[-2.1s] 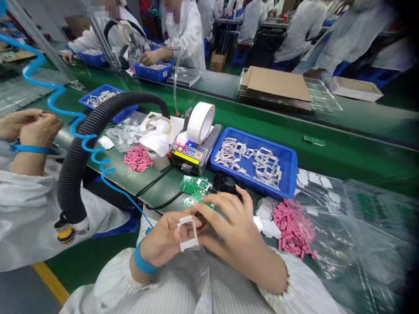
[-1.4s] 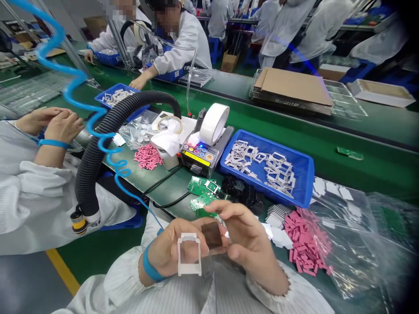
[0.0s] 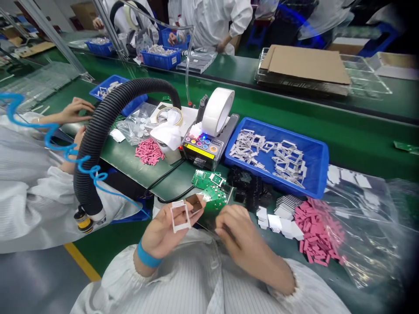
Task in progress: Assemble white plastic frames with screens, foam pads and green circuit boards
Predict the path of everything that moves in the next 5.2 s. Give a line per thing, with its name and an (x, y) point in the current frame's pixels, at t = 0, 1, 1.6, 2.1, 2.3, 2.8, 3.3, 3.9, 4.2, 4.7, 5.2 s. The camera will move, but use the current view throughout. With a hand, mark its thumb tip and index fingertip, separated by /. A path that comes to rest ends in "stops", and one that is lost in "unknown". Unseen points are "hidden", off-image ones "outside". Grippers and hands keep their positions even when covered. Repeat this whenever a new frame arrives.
white plastic frame: (180, 216) (208, 231) (211, 222) (224, 230) (221, 228) (214, 242) (212, 240) (203, 225) (184, 216) (201, 240) (212, 224)
small dark glass screen: (194, 205) (210, 234) (211, 222) (224, 229) (221, 228) (214, 242) (212, 241) (203, 226) (183, 216) (201, 240) hidden
white backing pad: hidden hidden hidden hidden (281, 212) (239, 231) (224, 225) (212, 208) (198, 204) (223, 232) (222, 227)
left hand: (173, 210)/(192, 210) (200, 230)/(221, 228) (198, 219)/(213, 208) (214, 226)/(228, 216) (211, 222)/(226, 215) (202, 230)/(226, 234) (205, 242)/(223, 230) (196, 227)/(209, 215) (174, 210)/(191, 207) (191, 236)/(213, 231) (216, 235)/(214, 211)
right hand: (217, 223)/(218, 232) (217, 237)/(213, 227) (238, 274)/(233, 213) (262, 217)/(257, 212) (282, 216)/(270, 210) (244, 219)/(236, 221) (227, 213)/(216, 211) (224, 206)/(220, 215) (219, 217)/(219, 227) (229, 237)/(208, 222) (231, 236)/(219, 219)

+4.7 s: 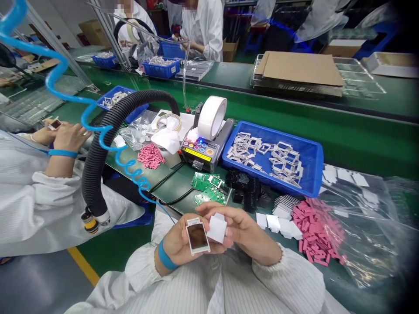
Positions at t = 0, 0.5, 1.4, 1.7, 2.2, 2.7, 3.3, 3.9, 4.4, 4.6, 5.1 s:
white plastic frame: (197, 236) (208, 223) (229, 221) (226, 221) (226, 228) (214, 227) (201, 216) (136, 215) (114, 224) (135, 219) (195, 210)
small dark glass screen: (197, 236) hidden hidden hidden hidden hidden hidden (136, 214) (114, 224) (135, 219) (196, 210)
white backing pad: (217, 229) (216, 225) (228, 219) (225, 219) (225, 226) (214, 226) (202, 215) hidden hidden hidden hidden
pink foam strip: hidden hidden hidden hidden (246, 239) (218, 240) (211, 220) hidden hidden hidden hidden
piece of clear tape: hidden hidden hidden hidden hidden hidden hidden hidden (196, 167) (188, 176) (202, 218)
left hand: (187, 232)/(208, 228) (212, 233)/(211, 211) (223, 217)/(231, 210) (219, 215)/(227, 208) (217, 223)/(231, 214) (207, 225)/(220, 214) (199, 219)/(197, 192) (135, 215)/(137, 204) (107, 228)/(111, 216) (132, 221)/(134, 206) (192, 205)/(198, 198)
right hand: (222, 233)/(204, 220) (224, 233)/(213, 216) (306, 227)/(309, 227) (307, 224)/(302, 222) (264, 232)/(253, 237) (234, 228)/(223, 235) (207, 219)/(209, 214) (202, 172)/(201, 175) (199, 161)/(203, 170) (190, 172)/(194, 181) (198, 215)/(202, 226)

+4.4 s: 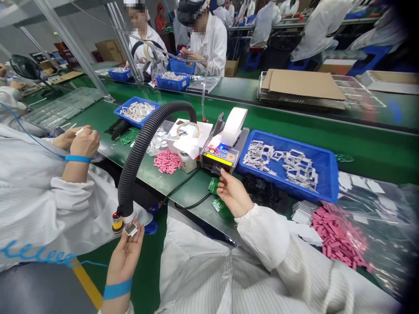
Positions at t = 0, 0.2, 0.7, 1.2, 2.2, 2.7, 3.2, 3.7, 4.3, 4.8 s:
white plastic frame: (131, 229) (154, 224) (228, 210) (226, 209) (209, 217) (231, 217) hidden hidden hidden hidden
small dark glass screen: (131, 229) (153, 224) (229, 210) (226, 209) hidden hidden hidden hidden hidden hidden
white backing pad: hidden hidden hidden hidden (208, 217) (231, 216) hidden hidden hidden hidden
pink foam strip: hidden hidden hidden hidden (213, 218) (236, 226) hidden hidden hidden hidden
piece of clear tape: (217, 172) (214, 180) (238, 218) hidden hidden hidden hidden hidden hidden hidden
green circuit board: hidden hidden hidden hidden (229, 204) (264, 233) (268, 223) (262, 230) (262, 221) (318, 156)
left hand: (125, 232)/(127, 220) (151, 226)/(153, 211) (224, 206)/(227, 200) (222, 205)/(225, 199) (212, 221)/(209, 212) (224, 208)/(233, 208) (240, 216)/(257, 237) (237, 221)/(250, 240) (238, 216)/(249, 223) (248, 202)/(248, 195)
right hand: (219, 166)/(223, 175) (217, 176)/(219, 185) (234, 215)/(239, 226) (231, 208)/(232, 199) (227, 199)/(226, 199) (265, 243)/(247, 240) (254, 219)/(248, 218) (251, 218)/(245, 225) (241, 207)/(239, 203) (306, 171)/(308, 169)

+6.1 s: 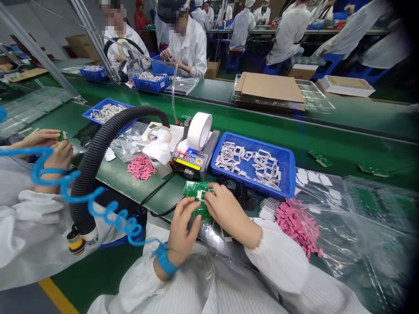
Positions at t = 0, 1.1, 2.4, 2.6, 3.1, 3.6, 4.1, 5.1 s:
white plastic frame: (201, 196) (100, 237) (191, 276) (209, 269) (224, 271) (218, 256) (202, 227) (194, 256)
small dark glass screen: hidden hidden (205, 248) (222, 241) (229, 241) (226, 233) (212, 218) (213, 243)
left hand: (199, 216)/(201, 207) (106, 241)/(101, 240) (192, 281)/(209, 273) (205, 282)/(223, 265) (221, 292)/(235, 266) (216, 264)/(225, 250) (197, 225)/(210, 220) (182, 252)/(205, 255)
right hand: (207, 201)/(205, 203) (204, 195)/(205, 196) (210, 245)/(211, 244) (229, 233)/(228, 239) (232, 231)/(233, 238) (234, 232)/(232, 238) (239, 244)/(239, 253) (222, 267)/(215, 232)

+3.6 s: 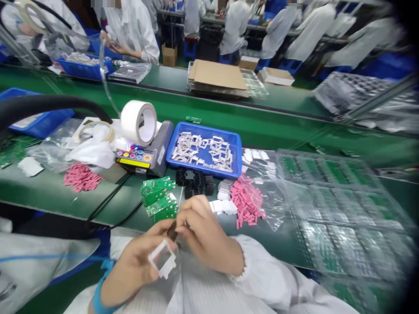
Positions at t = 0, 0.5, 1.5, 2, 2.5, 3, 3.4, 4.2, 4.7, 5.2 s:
white plastic frame: (162, 259) (148, 231) (128, 273) (128, 290) (151, 293) (152, 286) (155, 277) (158, 278) (160, 276) (138, 240)
small dark glass screen: (173, 230) (160, 218) (153, 249) (148, 249) (158, 246) (160, 242) (162, 240) (165, 240) (166, 238) (154, 224)
left hand: (159, 269)/(174, 248) (140, 231)/(159, 220) (107, 276)/(147, 264) outside/(149, 282) outside/(171, 278) outside/(173, 272) outside/(175, 268) outside/(176, 267) outside/(177, 267) (131, 241)/(154, 233)
right hand: (180, 227)/(180, 233) (199, 231)/(199, 239) (160, 273)/(157, 235) (159, 249)/(158, 233) (164, 233)/(165, 240) (165, 230)/(167, 237) (171, 227)/(169, 236) (171, 227)/(170, 235) (172, 226)/(171, 234) (195, 236)/(198, 246)

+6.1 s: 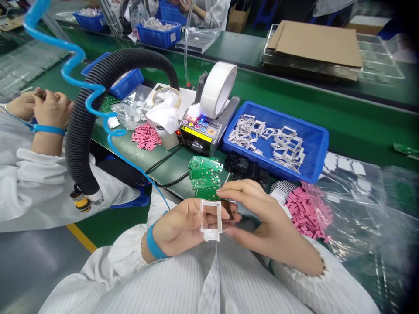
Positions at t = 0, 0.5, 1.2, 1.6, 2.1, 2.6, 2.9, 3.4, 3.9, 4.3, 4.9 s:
white plastic frame: (211, 219) (217, 223) (208, 195) (205, 187) (210, 192) (224, 211) (226, 221) (215, 226) (204, 209) (231, 242) (230, 232)
small dark glass screen: (226, 210) (227, 198) (228, 182) (206, 186) (210, 191) (223, 210) (225, 219) (214, 226) (203, 208) (230, 240) (227, 226)
white backing pad: hidden hidden hidden hidden (273, 206) (267, 200) (235, 197) (221, 199) (219, 195) (247, 222) (240, 236)
left hand: (203, 214)/(228, 217) (219, 229)/(231, 218) (213, 202)/(211, 184) (212, 195)/(202, 179) (206, 188)/(217, 184) (221, 214)/(232, 204) (224, 231)/(235, 212) (211, 244)/(224, 220) (198, 216)/(214, 205) (224, 252)/(243, 241) (224, 221)/(242, 236)
right hand: (223, 223)/(216, 198) (222, 208)/(213, 201) (228, 205)/(233, 189) (208, 195)/(217, 184) (253, 204)/(254, 196) (265, 199)/(267, 201) (237, 196)/(240, 196) (225, 199)/(213, 194) (244, 218)/(245, 227) (256, 215)/(244, 221) (254, 249)/(249, 247)

